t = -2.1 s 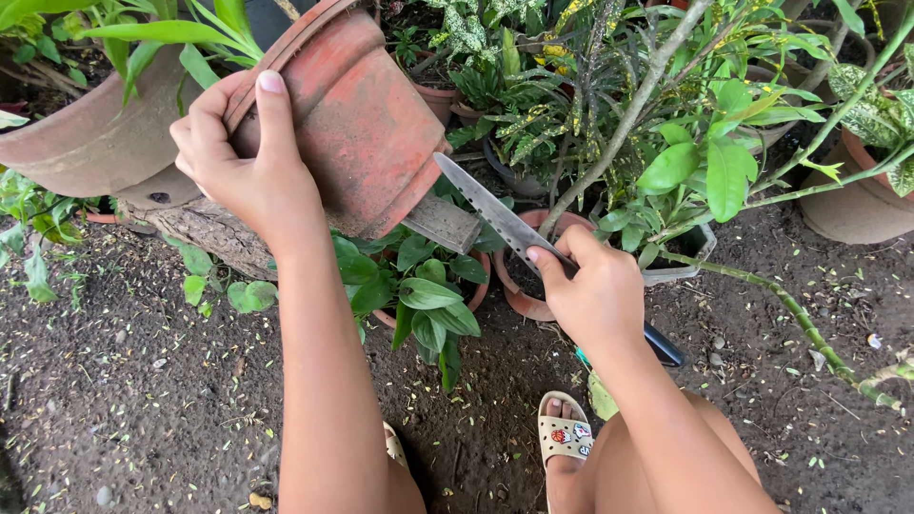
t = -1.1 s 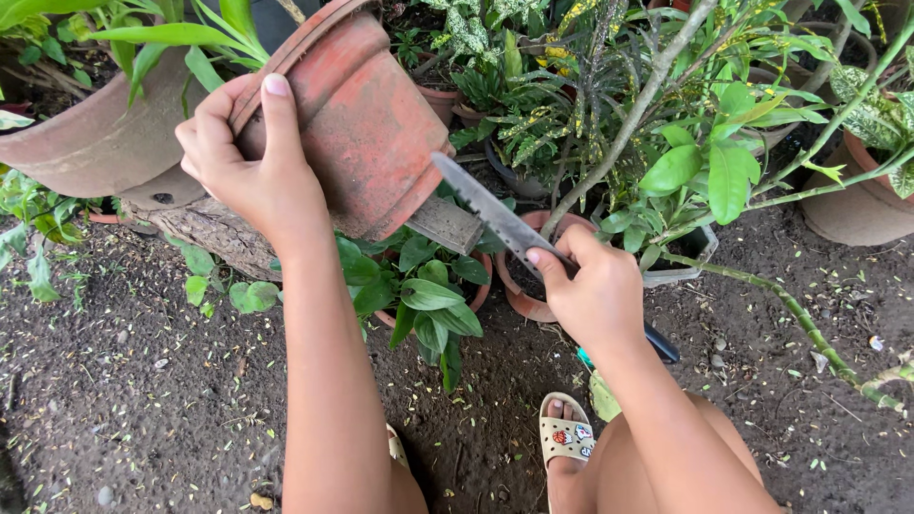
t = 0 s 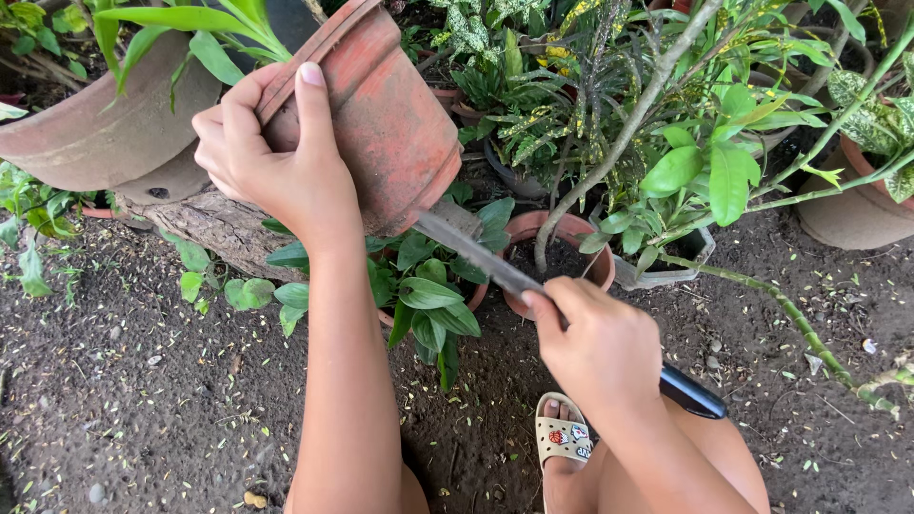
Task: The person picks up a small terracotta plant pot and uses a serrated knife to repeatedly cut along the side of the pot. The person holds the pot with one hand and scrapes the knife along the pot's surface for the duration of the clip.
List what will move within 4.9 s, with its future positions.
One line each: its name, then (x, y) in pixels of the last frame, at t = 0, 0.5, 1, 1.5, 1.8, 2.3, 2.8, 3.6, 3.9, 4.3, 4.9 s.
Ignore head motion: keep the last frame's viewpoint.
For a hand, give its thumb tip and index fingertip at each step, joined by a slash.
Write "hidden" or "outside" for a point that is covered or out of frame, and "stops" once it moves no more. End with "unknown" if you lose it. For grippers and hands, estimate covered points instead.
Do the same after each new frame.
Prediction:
knife with perforated blade and black handle: (534, 293) (541, 275) (526, 285) (555, 278) (562, 270) (562, 248) (518, 231) (514, 236) (512, 233) (510, 223) (505, 204)
left hand: (313, 71)/(285, 77) (310, 73)/(283, 81) (311, 75)/(283, 79) (309, 80)/(281, 81) (307, 83)/(281, 84) (289, 89)/(272, 91) (288, 96)/(270, 94) (279, 99)/(267, 100) (285, 101)/(272, 99) (288, 99)/(276, 100) (291, 96)/(277, 97)
right hand: (531, 294)/(549, 304) (540, 280)/(563, 293) (526, 288)/(546, 299) (552, 281)/(573, 290) (558, 271)/(582, 282) (577, 249)/(577, 272) (513, 236)/(533, 233) (520, 248)/(521, 199) (514, 251)/(518, 201) (512, 234)/(516, 186) (509, 218)/(511, 166)

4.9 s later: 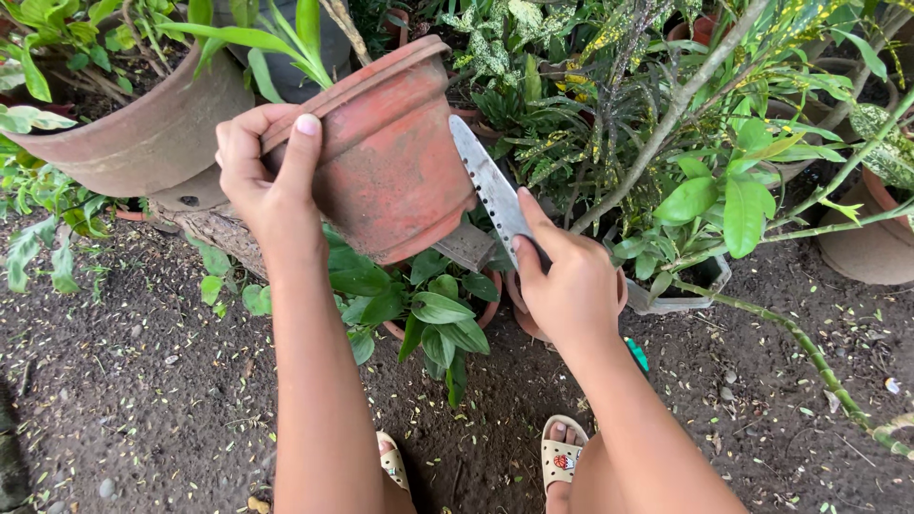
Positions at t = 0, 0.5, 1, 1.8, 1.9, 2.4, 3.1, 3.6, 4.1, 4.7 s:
knife with perforated blade and black handle: (514, 226) (494, 240) (504, 234) (506, 221) (494, 230) (498, 224) (480, 229) (489, 220) (486, 230) (484, 227)
right hand: (518, 240)/(521, 190) (500, 256)/(498, 207) (511, 254)/(510, 203) (513, 239)/(513, 189) (499, 244)/(500, 191) (505, 242)/(508, 192) (494, 250)/(492, 202) (499, 240)/(497, 190) (496, 247)/(492, 201) (497, 244)/(490, 199)

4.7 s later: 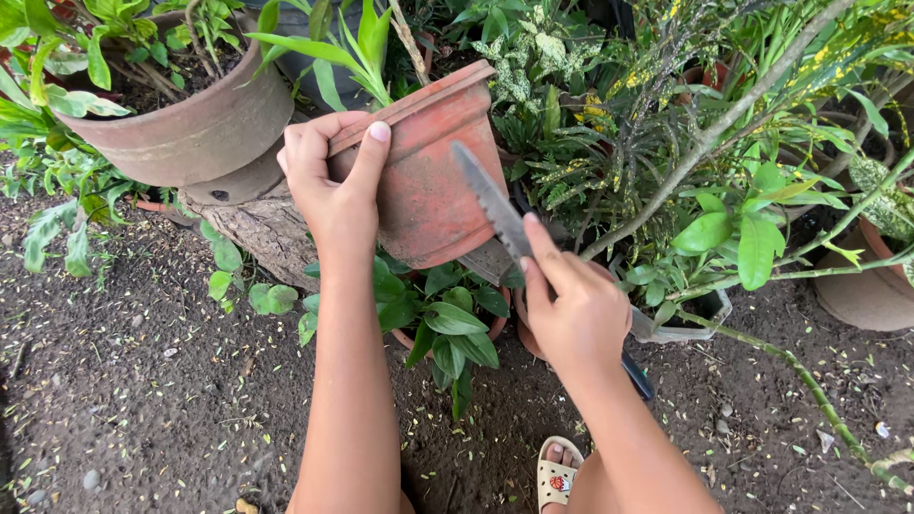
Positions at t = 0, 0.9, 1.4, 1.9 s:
knife with perforated blade and black handle: (520, 243) (511, 254) (529, 248) (520, 263)
right hand: (529, 260)/(529, 217) (521, 276)/(522, 230) (536, 264)/(539, 219) (530, 281)/(527, 240)

